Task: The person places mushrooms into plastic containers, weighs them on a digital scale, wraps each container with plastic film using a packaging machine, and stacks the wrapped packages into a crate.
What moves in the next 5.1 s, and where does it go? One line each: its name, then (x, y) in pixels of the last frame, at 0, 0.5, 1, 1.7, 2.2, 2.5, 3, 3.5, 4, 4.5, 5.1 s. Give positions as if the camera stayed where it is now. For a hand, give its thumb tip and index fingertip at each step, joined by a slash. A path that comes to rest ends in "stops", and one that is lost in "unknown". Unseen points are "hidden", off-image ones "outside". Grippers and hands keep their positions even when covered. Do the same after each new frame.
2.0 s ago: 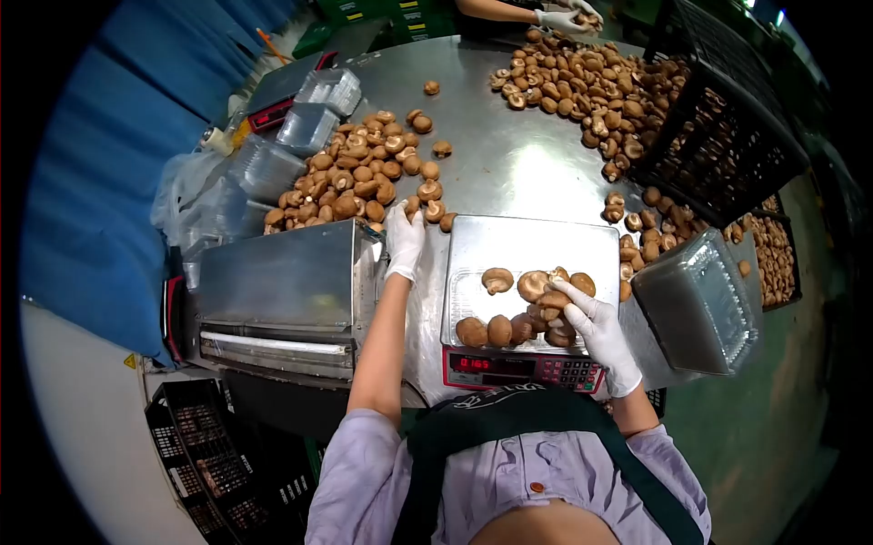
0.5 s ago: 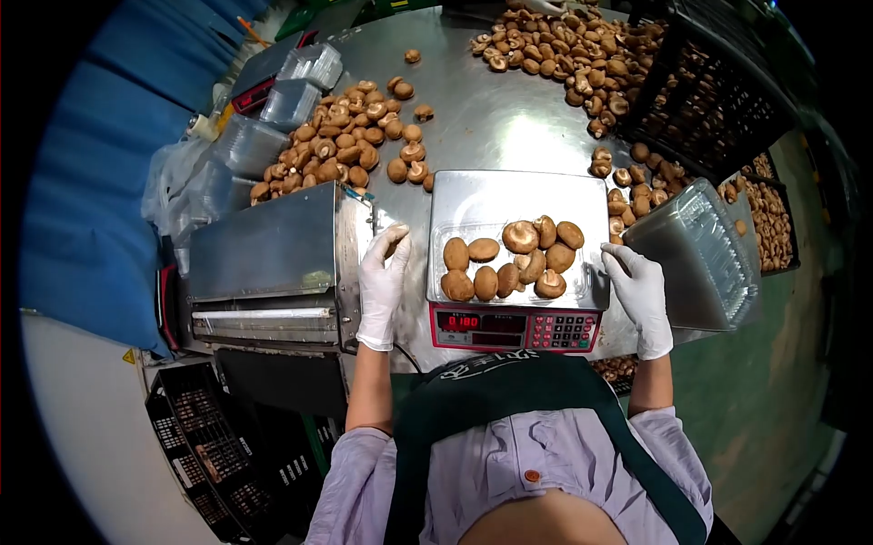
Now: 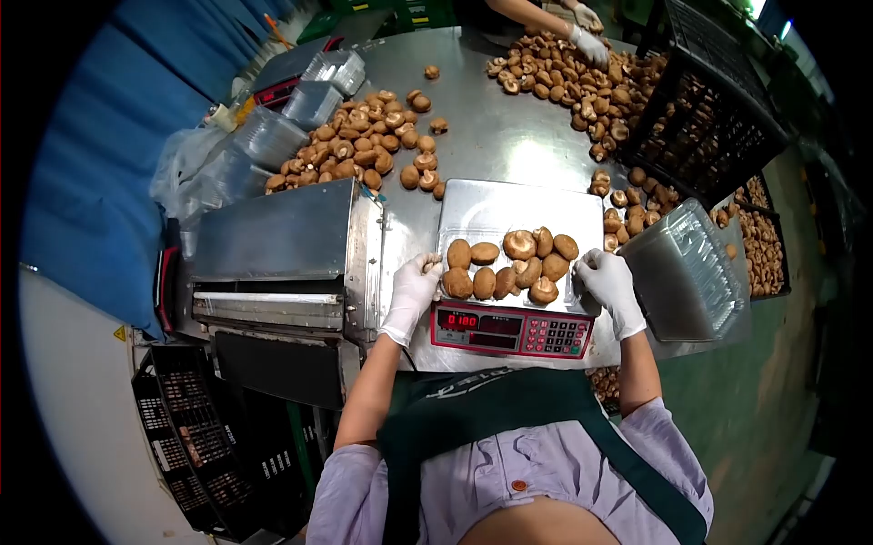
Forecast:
clear plastic tray of mushrooms: (509, 267) (445, 262) (270, 246) (252, 248) (252, 248) (252, 248) (252, 246) (230, 306) (265, 365) (286, 379) (250, 408)
sheet of clear plastic film: hidden hidden hidden (251, 305) (143, 304) (263, 227) (259, 244) (235, 304) (267, 364) (289, 370) (249, 394)
brown mushroom: (484, 253) (418, 241) (251, 236) (233, 242) (233, 242) (233, 242) (236, 244) (211, 301) (248, 363) (261, 372) (226, 411)
left hand: (440, 264)/(440, 259) (371, 247)/(374, 244) (236, 246)/(239, 246) (217, 304)/(222, 300) (120, 291)/(123, 295) (230, 209)/(230, 188) (216, 229)/(230, 241) (198, 295)/(204, 303) (233, 357)/(237, 363) (271, 383)/(279, 387) (256, 411)/(266, 414)
right hand: (578, 263)/(585, 268) (527, 268)/(535, 277) (316, 235)/(335, 234) (306, 318)/(296, 304) (180, 334)/(181, 338) (298, 194)/(292, 168) (297, 222)/(304, 236) (283, 307)/(291, 304) (300, 359)/(320, 364) (314, 377)/(311, 381) (259, 353)/(254, 360)

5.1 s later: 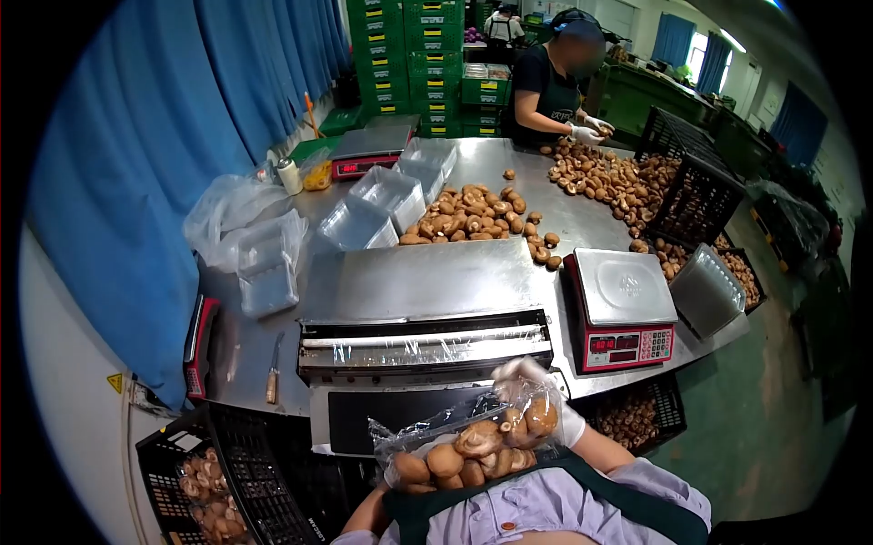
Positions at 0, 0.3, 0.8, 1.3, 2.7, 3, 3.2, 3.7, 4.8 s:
clear plastic tray of mushrooms: (475, 447) (459, 460) (449, 477) (429, 470) hidden hidden hidden hidden hidden
sheet of clear plastic film: (467, 433) (450, 449) (455, 470) (431, 460) hidden hidden hidden hidden hidden
left hand: (460, 459)/(465, 464) (462, 454)/(471, 460) (415, 491)/(403, 481) (399, 490)/(373, 472) unknown
right hand: (525, 361)/(504, 377) (486, 393)/(464, 413) (408, 441)/(408, 458) (408, 431)/(410, 445) unknown

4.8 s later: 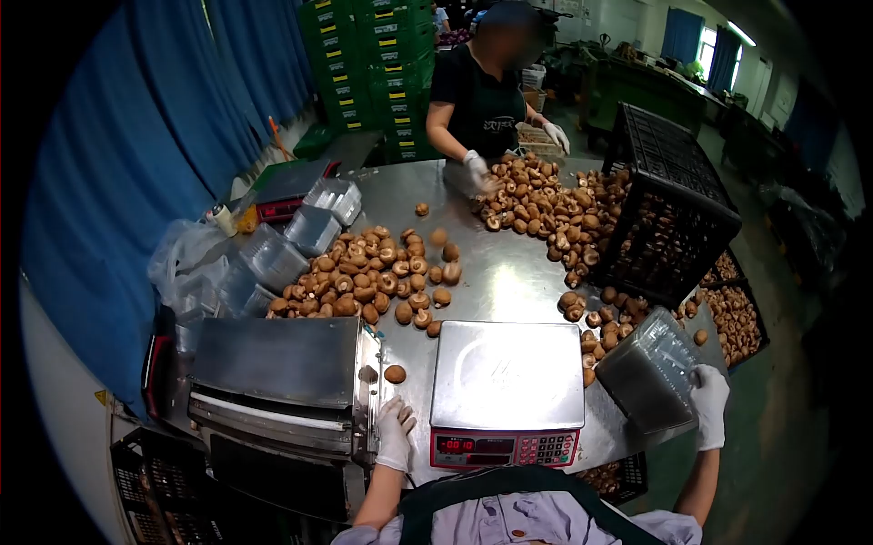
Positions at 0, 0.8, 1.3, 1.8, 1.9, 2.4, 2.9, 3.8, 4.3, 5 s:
handful of brown mushrooms: hidden hidden (406, 298) (401, 301) (400, 303) (402, 307) (433, 309) (503, 391) stops
left hand: (397, 403)/(398, 397) (387, 354)/(393, 353) (377, 322)/(387, 318) (369, 328)/(386, 317) (366, 327)/(387, 318) (363, 310)/(385, 305) (411, 305)/(402, 296) (461, 386)/(450, 365) (432, 351)/(427, 336) (461, 343)/(456, 327)
right hand: (691, 379)/(692, 373) (517, 296)/(514, 290) (447, 239)/(445, 239) (384, 262)/(374, 272) (383, 271)/(372, 278) (397, 283)/(384, 286) (444, 296)/(429, 283) (550, 392)/(552, 367) (559, 393)/(565, 371) (541, 398)/(553, 370)

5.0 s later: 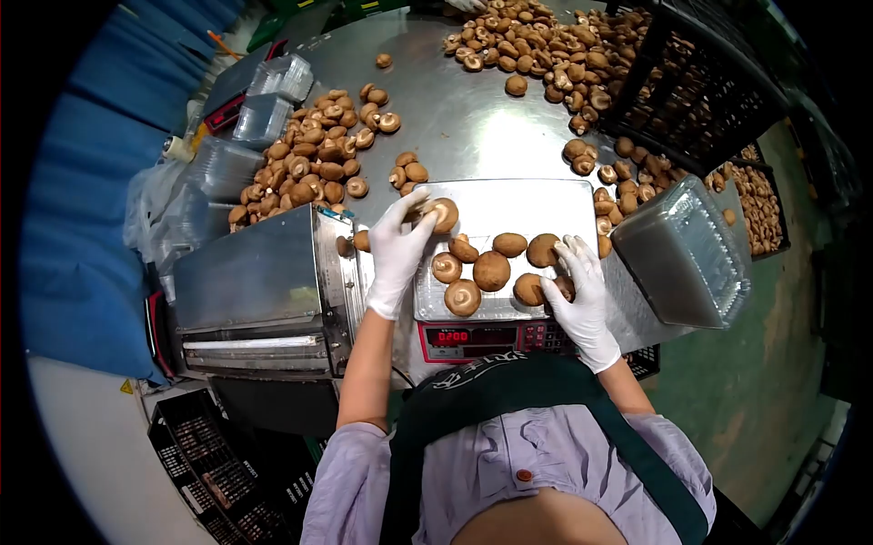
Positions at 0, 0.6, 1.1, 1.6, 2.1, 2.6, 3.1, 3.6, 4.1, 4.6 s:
brown mushroom: (439, 215) (426, 286) (434, 295) stops
brown mushroom: hidden hidden hidden hidden hidden (349, 167) (418, 198) (531, 258) (530, 260) (541, 268)
left hand: (435, 216)/(426, 195) (407, 287)/(406, 268) (438, 297)/(436, 276) (428, 288)/(435, 273) (375, 196)/(365, 184) (360, 176)/(358, 172) (524, 272)/(537, 240) (482, 249)/(492, 221) (510, 263)/(509, 223) (527, 276)/(529, 250)
right hand: (545, 282)/(560, 247) (556, 305)/(569, 269) (545, 300)/(553, 260) (542, 284)/(552, 247) (587, 270)/(597, 243) (595, 273)/(605, 247) (589, 272)/(598, 245) (565, 278)/(576, 247) (529, 280)/(537, 252) (537, 279)/(559, 240)

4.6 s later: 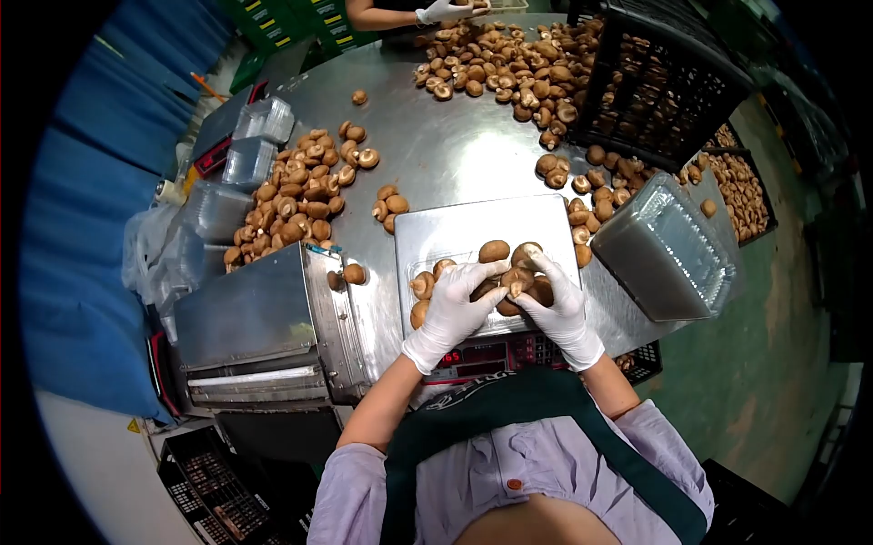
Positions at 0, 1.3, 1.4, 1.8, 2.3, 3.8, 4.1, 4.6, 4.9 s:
clear plastic tray: (491, 289) (491, 289) (491, 289) (491, 289) (491, 289) (491, 289) (491, 289) (475, 291) (438, 284)
handful of brown mushrooms: (491, 283) (491, 283) (491, 283) (491, 283) (491, 283) (491, 283) (491, 283) (474, 294) (431, 289)
brown mushroom: (419, 315) (419, 315) (419, 315) (419, 315) (419, 315) (419, 315) (419, 315) (415, 322) (362, 322)
brown mushroom: (517, 282) (511, 282) (506, 282) (507, 284) (507, 283) (512, 286) (513, 282) (500, 277) (462, 275)
left hand: (505, 291)/(504, 267) (492, 279)/(486, 243) (490, 279)/(488, 243) (486, 280)/(490, 243) (486, 278)/(489, 244) (492, 281)/(493, 244) (488, 281)/(486, 243) (398, 299)/(401, 293) (350, 298)/(353, 290)
right hand: (515, 293)/(530, 253) (527, 282)/(513, 256) (526, 287)/(506, 260) (518, 294)/(511, 267) (520, 295)/(511, 281) (513, 298)/(512, 275) (552, 273)/(555, 253) (550, 280)/(557, 275) (524, 274)/(533, 266)

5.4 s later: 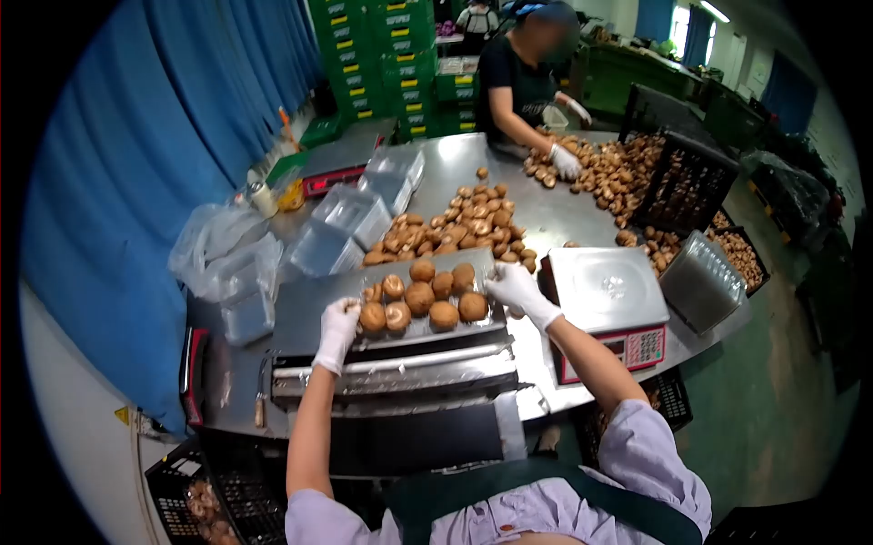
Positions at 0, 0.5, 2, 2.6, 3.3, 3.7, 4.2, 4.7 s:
clear plastic tray: (424, 300) (382, 311) (383, 318) (384, 324) (377, 314) stops
handful of brown mushrooms: (423, 298) (381, 310) (382, 316) (382, 323) (375, 312) stops
sheet of clear plastic film: hidden hidden (381, 318) (381, 324) (383, 299) (370, 274) (377, 415) (325, 496)
brown mushroom: (372, 317) (336, 329) (337, 341) (335, 349) (331, 331) stops
brown mushroom: (442, 285) (402, 296) (407, 301) (408, 311) (400, 299) stops
left hand: (359, 306)/(361, 305) (309, 337)/(316, 329) (308, 302)/(332, 319) (305, 315)/(326, 333) (326, 288)/(324, 273) (310, 276)/(298, 246) (320, 451)/(320, 448) (343, 516)/(344, 515)
right hand: (486, 282)/(495, 281) (458, 313)/(463, 302) (445, 274)/(447, 294) (443, 281)/(441, 289) (433, 257)/(434, 258) (430, 240)/(433, 214) (443, 443)/(440, 440) (420, 412)/(413, 399)

